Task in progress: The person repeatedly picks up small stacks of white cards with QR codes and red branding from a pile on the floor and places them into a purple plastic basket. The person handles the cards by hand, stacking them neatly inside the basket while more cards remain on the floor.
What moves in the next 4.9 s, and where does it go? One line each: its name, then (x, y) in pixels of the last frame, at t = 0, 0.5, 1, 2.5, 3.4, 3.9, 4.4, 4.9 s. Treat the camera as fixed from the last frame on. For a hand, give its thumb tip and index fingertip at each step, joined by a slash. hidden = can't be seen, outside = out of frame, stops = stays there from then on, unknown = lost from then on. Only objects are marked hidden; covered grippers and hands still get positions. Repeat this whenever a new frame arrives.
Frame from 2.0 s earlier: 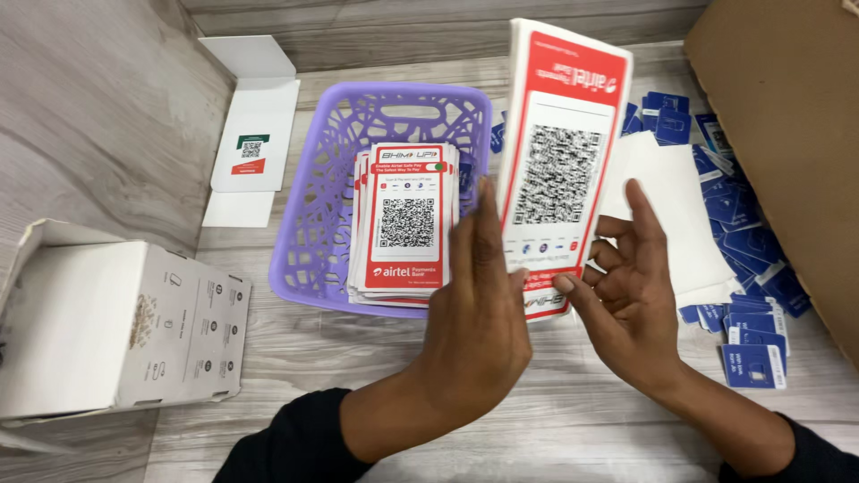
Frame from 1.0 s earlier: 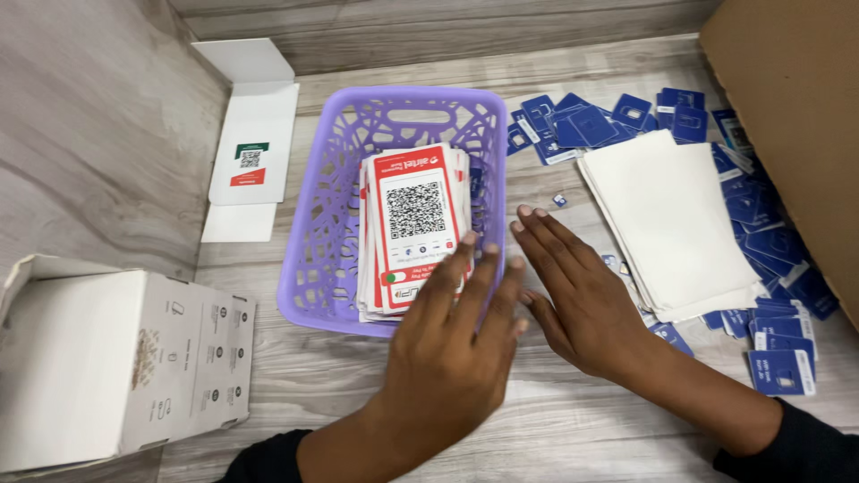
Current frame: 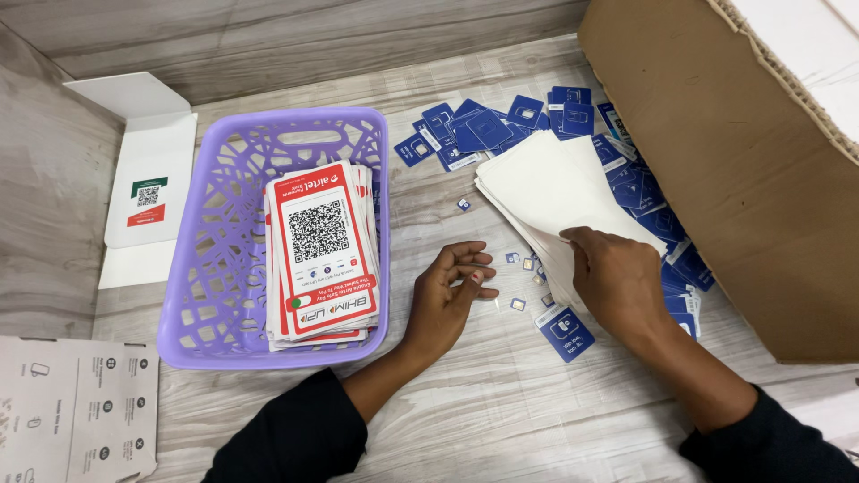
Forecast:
stack of red and white QR cards: (564, 201) (549, 186) (473, 240) (460, 246) (460, 246) (479, 252) (465, 248) (464, 246)
red and white QR card: hidden hidden hidden (571, 204) (563, 200) (495, 250) (470, 250) (468, 247)
left hand: (481, 273)/(485, 247) (479, 269)/(465, 231) (459, 268)/(430, 225) (448, 261)/(422, 229) (448, 261)/(423, 227) (477, 270)/(442, 228) (455, 263)/(422, 224) (450, 261)/(421, 224)
right hand: (575, 246)/(566, 233) (582, 225)/(598, 228) (559, 242)/(588, 198) (561, 248)/(572, 230) (569, 225)/(576, 224) (540, 246)/(543, 253) (555, 241)/(576, 212) (580, 228)/(587, 227)

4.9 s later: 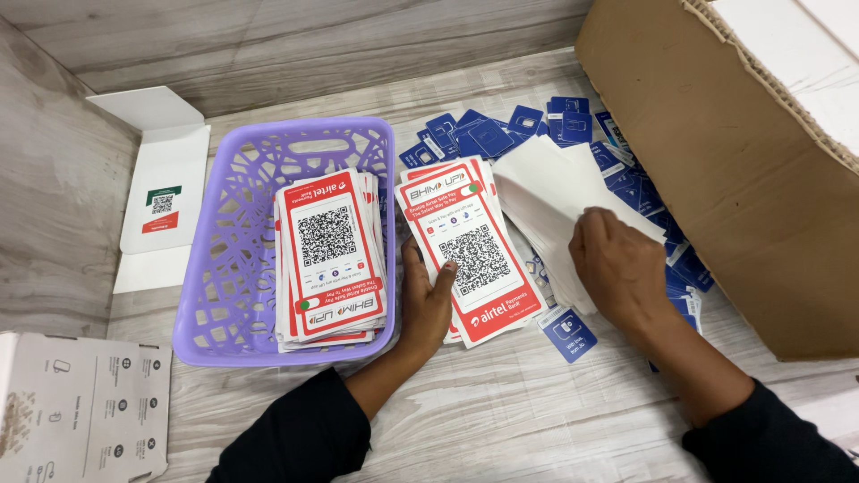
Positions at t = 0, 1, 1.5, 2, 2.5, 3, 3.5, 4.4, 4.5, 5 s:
stack of red and white QR cards: (467, 250) (471, 258) (468, 256) (468, 256) (466, 254) (480, 258) (473, 263) (490, 259) (500, 249) (500, 203)
red and white QR card: (564, 204) (476, 261) (470, 261) (469, 260) (467, 258) hidden hidden hidden hidden hidden
red and white QR card: hidden hidden (568, 203) (568, 203) (564, 197) (493, 253) (476, 263) hidden hidden hidden
left hand: (453, 264)/(426, 229) (467, 268)/(441, 231) (460, 263)/(434, 229) (458, 263)/(433, 229) (455, 262)/(429, 231) (467, 264)/(443, 236) (462, 266)/(425, 228) (482, 273)/(448, 228) (486, 274)/(458, 228) (468, 269)/(447, 225)
right hand: (580, 231)/(587, 231) (533, 263)/(536, 258) (557, 249)/(579, 215) (550, 256)/(564, 240) (570, 238)/(582, 238) (538, 248)/(539, 246) (554, 249)/(579, 215) (517, 267)/(538, 221) (516, 272)/(531, 226) (515, 256)/(519, 238)

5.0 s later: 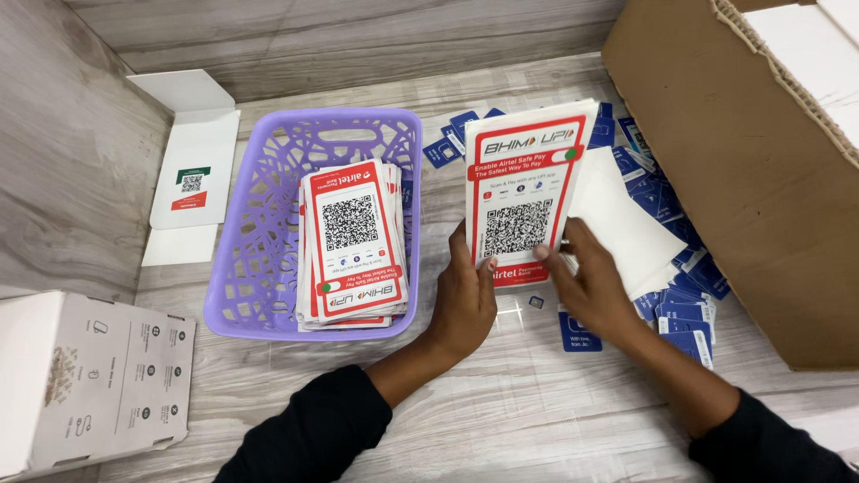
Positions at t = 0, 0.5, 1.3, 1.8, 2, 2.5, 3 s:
stack of red and white QR cards: (523, 199) (525, 225) (346, 187) (351, 237) stops
left hand: (491, 261)/(473, 217) (501, 287)/(483, 234) (278, 255)/(232, 186) (321, 347)/(324, 329) (342, 351)/(328, 329) (351, 313)/(305, 242) (348, 313)/(318, 259)
right hand: (538, 252)/(544, 234) (583, 267)/(643, 200) (347, 234)/(347, 182) (367, 264)/(375, 252) (363, 257)/(364, 233) (320, 283)/(319, 216) (324, 276)/(325, 220)

